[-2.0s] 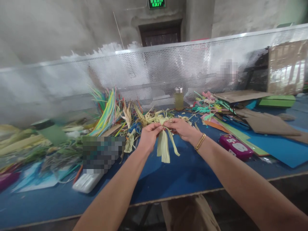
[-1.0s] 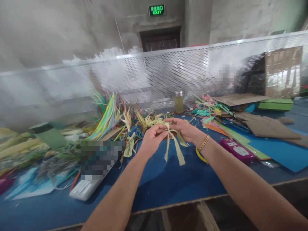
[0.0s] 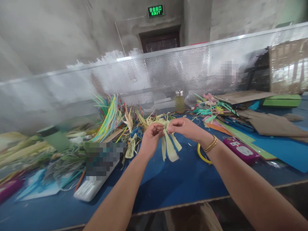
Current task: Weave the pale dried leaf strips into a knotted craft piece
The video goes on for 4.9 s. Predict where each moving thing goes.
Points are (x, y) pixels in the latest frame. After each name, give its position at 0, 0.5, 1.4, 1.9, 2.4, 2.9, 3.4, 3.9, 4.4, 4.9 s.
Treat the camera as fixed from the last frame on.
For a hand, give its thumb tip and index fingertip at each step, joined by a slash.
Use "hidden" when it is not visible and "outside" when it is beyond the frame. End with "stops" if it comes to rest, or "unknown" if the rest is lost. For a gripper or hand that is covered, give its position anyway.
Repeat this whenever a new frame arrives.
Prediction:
left hand: (165, 133)/(163, 127) (164, 130)/(161, 128) (165, 132)/(165, 131) (164, 129)/(163, 133) (164, 129)/(161, 128) (165, 131)/(163, 130) (165, 130)/(164, 130) (165, 131)/(164, 132) (168, 133)/(168, 137) (169, 134)/(167, 136)

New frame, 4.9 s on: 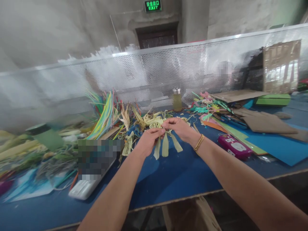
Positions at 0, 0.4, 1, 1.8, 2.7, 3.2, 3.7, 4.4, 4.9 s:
knotted bunch of pale dried leaf strips: (166, 137) (169, 142) (164, 137) (163, 136) (162, 136) (161, 136) (161, 138) (154, 128) (156, 132)
left hand: (167, 131)/(165, 134) (168, 135)/(164, 139) (163, 129)/(159, 128) (161, 132)/(153, 131) (163, 129)/(161, 133) (168, 136)/(165, 134) (162, 130)/(162, 130) (147, 122)/(147, 121) (154, 123)/(154, 122)
right hand: (162, 126)/(164, 129) (161, 126)/(166, 129) (161, 130)/(163, 131) (164, 130)/(170, 132) (164, 130)/(164, 127) (164, 128)/(165, 127) (165, 128)/(165, 126) (169, 126)/(171, 123) (169, 119)/(169, 124)

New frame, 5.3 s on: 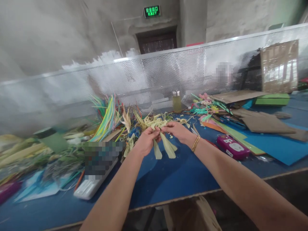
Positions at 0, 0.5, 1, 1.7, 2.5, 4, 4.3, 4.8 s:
knotted bunch of pale dried leaf strips: (162, 138) (162, 136) (163, 135) (166, 133) (168, 137) (169, 145) (170, 146) (168, 143)
left hand: (162, 132)/(159, 131) (162, 131)/(162, 128) (161, 130)/(166, 133) (163, 131)/(172, 133) (163, 129)/(166, 132) (166, 133)/(167, 135) (166, 134)/(168, 136) (165, 135)/(166, 134)
right hand: (161, 128)/(164, 131) (162, 127)/(164, 130) (169, 118)/(171, 121) (171, 117)/(173, 121) (164, 124)/(166, 128) (161, 129)/(161, 133) (161, 131)/(163, 136) (163, 128)/(168, 129)

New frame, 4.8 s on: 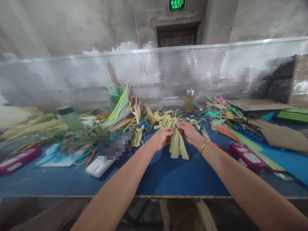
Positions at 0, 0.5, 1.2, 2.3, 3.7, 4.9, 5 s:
knotted bunch of pale dried leaf strips: (177, 141) (175, 140) (167, 135) (172, 126) (172, 130) (174, 128) (173, 128)
left hand: (175, 133)/(176, 131) (175, 132)/(174, 130) (169, 123)/(167, 130) (173, 125)/(172, 126) (174, 128)/(170, 127) stops
right hand: (175, 125)/(178, 127) (173, 127)/(177, 130) (170, 135)/(170, 133) unknown

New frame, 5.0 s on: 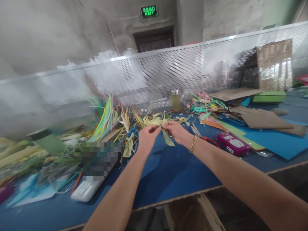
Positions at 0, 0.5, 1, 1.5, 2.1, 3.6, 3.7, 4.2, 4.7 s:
knotted bunch of pale dried leaf strips: (162, 129) (161, 129) (163, 131) (159, 131) (157, 131) (167, 140) stops
left hand: (162, 129)/(161, 128) (160, 128)/(159, 127) (162, 127)/(160, 124) (158, 125)/(156, 123) (157, 126)/(155, 123) (169, 134)/(167, 135) (169, 133)/(168, 134) stops
right hand: (160, 125)/(164, 128) (159, 124)/(164, 128) (161, 122)/(166, 127) (157, 127)/(162, 130) (157, 130)/(159, 133) (160, 127)/(165, 129) (161, 125)/(165, 129) (160, 126)/(165, 129) (161, 123)/(165, 126)

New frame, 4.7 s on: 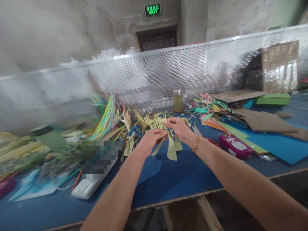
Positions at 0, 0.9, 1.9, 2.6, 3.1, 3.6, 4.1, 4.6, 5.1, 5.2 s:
knotted bunch of pale dried leaf strips: (169, 139) (170, 141) (168, 139) (168, 137) (169, 138) (169, 130) (168, 128) (169, 134) (167, 133) (166, 132)
right hand: (162, 123)/(166, 127) (162, 125)/(166, 128) (161, 129)/(164, 131) (163, 127)/(167, 129) (164, 126)/(168, 128) (168, 121)/(171, 123) (170, 120)/(174, 123) (165, 123)/(170, 124) (166, 123)/(166, 123) (166, 123)/(166, 124)

